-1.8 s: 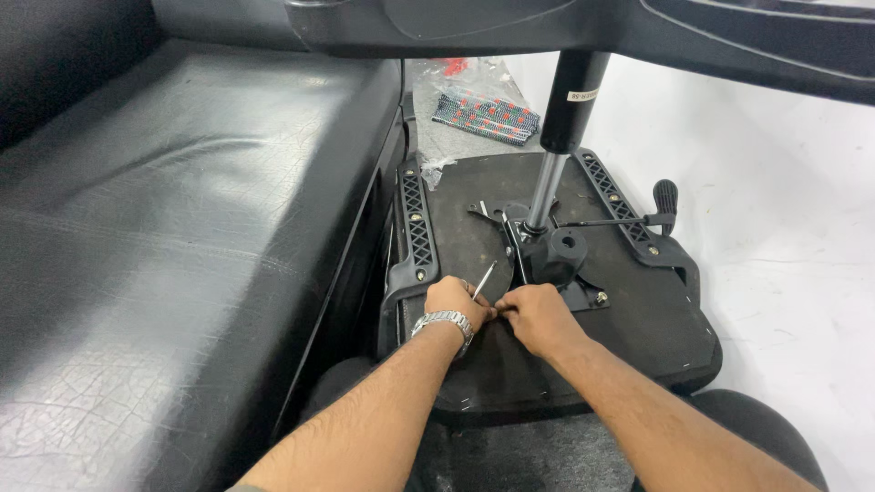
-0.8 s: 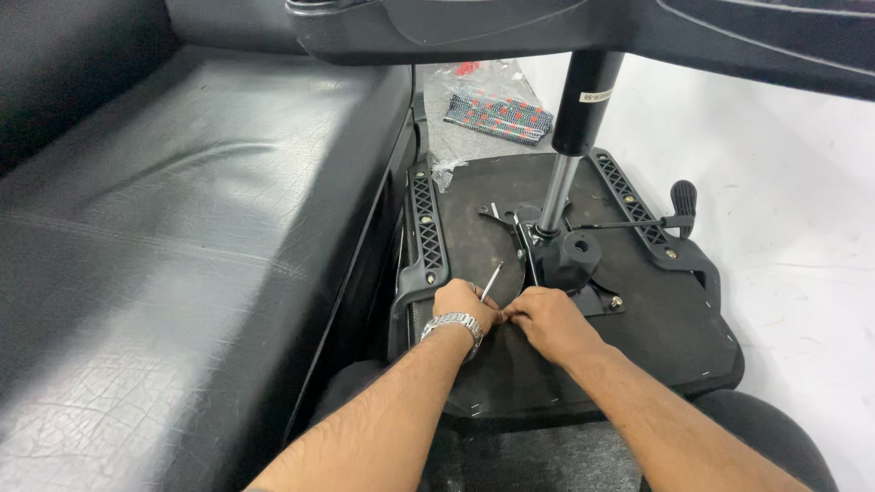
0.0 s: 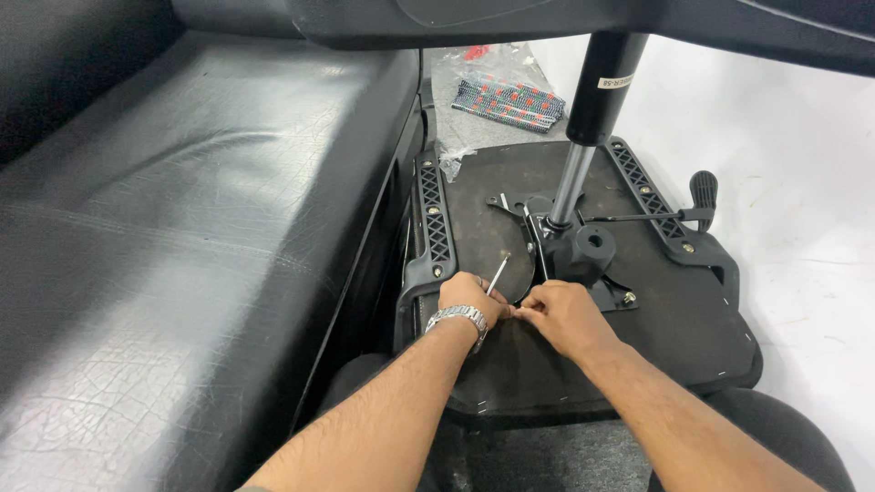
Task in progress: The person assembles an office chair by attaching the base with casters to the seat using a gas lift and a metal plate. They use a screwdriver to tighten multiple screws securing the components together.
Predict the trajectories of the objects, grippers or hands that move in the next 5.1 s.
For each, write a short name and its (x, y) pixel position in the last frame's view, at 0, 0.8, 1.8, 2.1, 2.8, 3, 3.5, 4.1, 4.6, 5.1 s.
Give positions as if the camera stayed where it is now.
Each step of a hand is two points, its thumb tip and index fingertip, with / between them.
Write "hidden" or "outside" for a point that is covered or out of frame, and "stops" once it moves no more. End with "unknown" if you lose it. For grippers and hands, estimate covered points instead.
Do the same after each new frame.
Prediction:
black-handled screwdriver: (491, 287) (492, 286) (490, 282) (491, 282) (488, 278) (486, 280) (484, 280) (483, 280) (484, 288) (366, 313)
left hand: (511, 313)/(500, 305) (511, 310)/(500, 305) (511, 306)/(498, 303) (513, 306)/(497, 304) (511, 304)/(496, 304) (511, 305)/(493, 304) (508, 305)/(493, 305) (508, 304)/(493, 304) (495, 291)/(485, 301) (367, 259)/(377, 279)
right hand: (515, 313)/(524, 305) (520, 318)/(527, 301) (518, 309)/(527, 299) (522, 305)/(531, 296) (519, 309)/(528, 294) (518, 308)/(525, 300) (516, 308)/(523, 297) (515, 308)/(531, 302) (506, 310)/(520, 293) (379, 271)/(373, 260)

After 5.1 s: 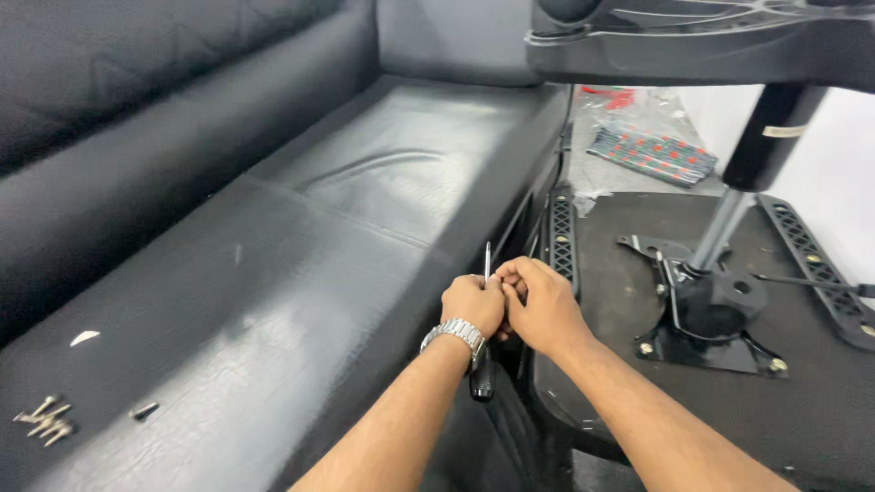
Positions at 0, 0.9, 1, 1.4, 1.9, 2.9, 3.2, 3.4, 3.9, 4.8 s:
black-handled screwdriver: (485, 321) (110, 395) (116, 394) (230, 348) (435, 320) (510, 363) (524, 336) (543, 296) (568, 300) (578, 298)
brass-colored screw: (145, 410) (128, 417) (139, 423) (244, 318) (478, 271) (625, 262) (633, 266) (635, 255) (646, 233) (604, 233)
left hand: (496, 274)/(499, 293) (148, 412)/(116, 417) (144, 410)/(126, 415) (251, 320)/(258, 331) (463, 280)/(463, 295) (555, 366)/(493, 314) (561, 360)/(507, 294) (568, 324)/(533, 287) (576, 268)/(584, 269) (600, 268)/(601, 258)
right hand: (507, 286)/(503, 275) (152, 427)/(127, 408) (157, 431)/(129, 413) (261, 330)/(241, 311) (484, 276)/(483, 266) (628, 267)/(627, 256) (634, 272)/(632, 258) (636, 264)/(634, 252) (649, 238)/(645, 227) (612, 236)/(608, 233)

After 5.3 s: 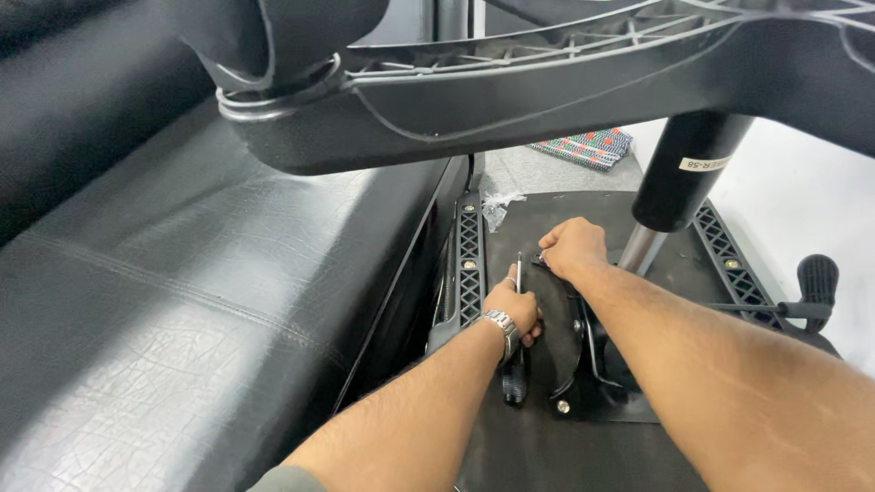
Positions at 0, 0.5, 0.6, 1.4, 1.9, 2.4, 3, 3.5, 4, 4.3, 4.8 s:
black-handled screwdriver: (517, 332) (519, 329) (520, 329) (515, 327) (516, 328) (514, 325) (537, 359) (687, 374) (666, 380) (654, 366) (655, 389)
brass-colored screw: (541, 256) (536, 253) (536, 253) (538, 255) (537, 257) (547, 269) (570, 297) stops
left hand: (527, 301)/(514, 264) (533, 294)/(514, 260) (535, 293)/(516, 260) (529, 291)/(511, 258) (529, 291)/(512, 258) (531, 290)/(513, 254) (499, 315)/(502, 320) (571, 350)/(557, 375) (581, 437)/(574, 404) (573, 428)/(572, 402) (570, 420)/(565, 406)
right hand: (545, 257)/(544, 246) (538, 253)/(540, 248) (534, 252)/(541, 247) (544, 253)/(549, 242) (554, 272)/(546, 264) (540, 273)/(535, 243) (558, 407)/(571, 347) (711, 359)/(738, 326) (662, 370)/(695, 326) (654, 361)/(687, 314) (647, 378)/(684, 327)

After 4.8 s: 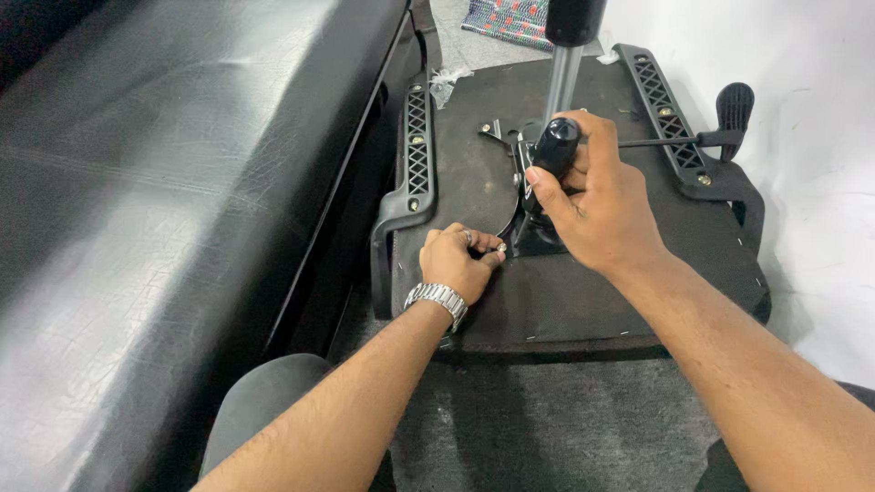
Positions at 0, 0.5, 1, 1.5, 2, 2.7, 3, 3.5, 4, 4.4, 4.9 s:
black-handled screwdriver: (539, 180) (522, 176) (509, 185) (526, 198) (524, 199) (521, 191) (522, 196) (520, 190) (525, 187) (509, 190) (508, 181)
left hand: (499, 257)/(495, 246) (498, 262)/(498, 247) (495, 258)/(501, 236) (517, 242)/(512, 220) (528, 223)/(504, 217) (522, 220)/(512, 201) (524, 228)/(495, 219) (525, 217)/(511, 197) (528, 216)/(521, 170) (504, 269)/(495, 240) (497, 270)/(499, 239)
right hand: (532, 172)/(559, 121) (518, 167)/(547, 115) (491, 181)/(512, 119) (495, 167)/(554, 149) (507, 185)/(515, 139) (508, 170)/(533, 122) (501, 183)/(535, 132) (503, 176)/(523, 127) (515, 186)/(520, 121) (496, 186)/(506, 117) (507, 166)/(499, 108)

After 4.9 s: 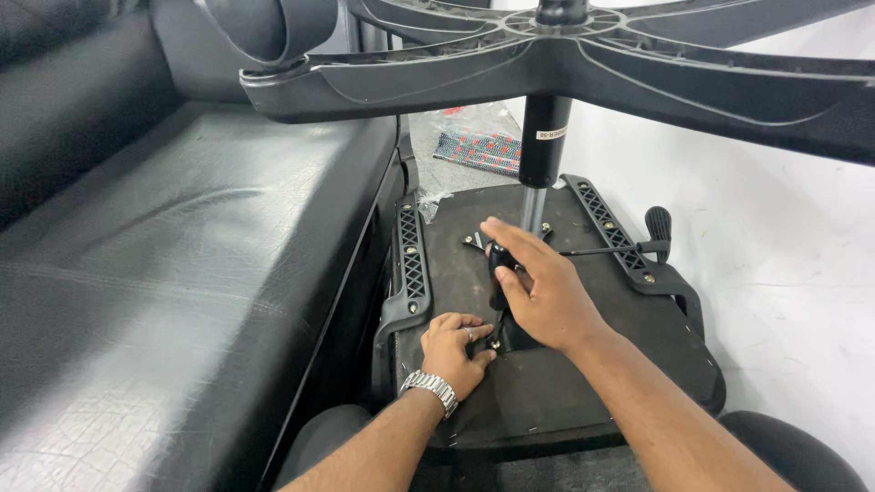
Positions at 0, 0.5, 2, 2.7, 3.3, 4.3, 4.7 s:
right hand: (496, 272)/(487, 230) (487, 282)/(486, 240) (490, 285)/(493, 231) (491, 260)/(493, 225) (488, 262)/(518, 242) (492, 283)/(494, 236) (494, 273)/(500, 230)

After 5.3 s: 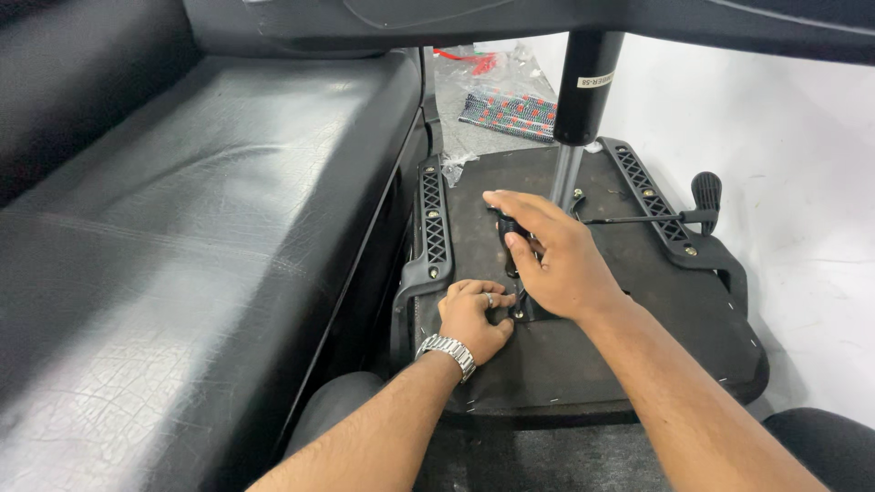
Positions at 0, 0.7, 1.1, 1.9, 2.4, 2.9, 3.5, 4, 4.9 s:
black-handled screwdriver: (513, 257) (524, 257) (532, 258) (539, 262) (543, 268) (541, 263) (536, 273) (535, 272) (532, 283)
left hand: (507, 324)/(512, 302) (505, 322)/(512, 299) (505, 322)/(513, 298) (547, 283)/(524, 267) (519, 338)/(512, 308) (514, 333)/(510, 312) (474, 327)/(384, 333) stops
right hand: (512, 239)/(492, 195) (509, 240)/(517, 196) (508, 238)/(553, 213) (513, 240)/(556, 215) (557, 283)/(540, 265) (546, 271)/(565, 247) (554, 278)/(525, 262) (542, 270)/(577, 277) (556, 279)/(559, 271)

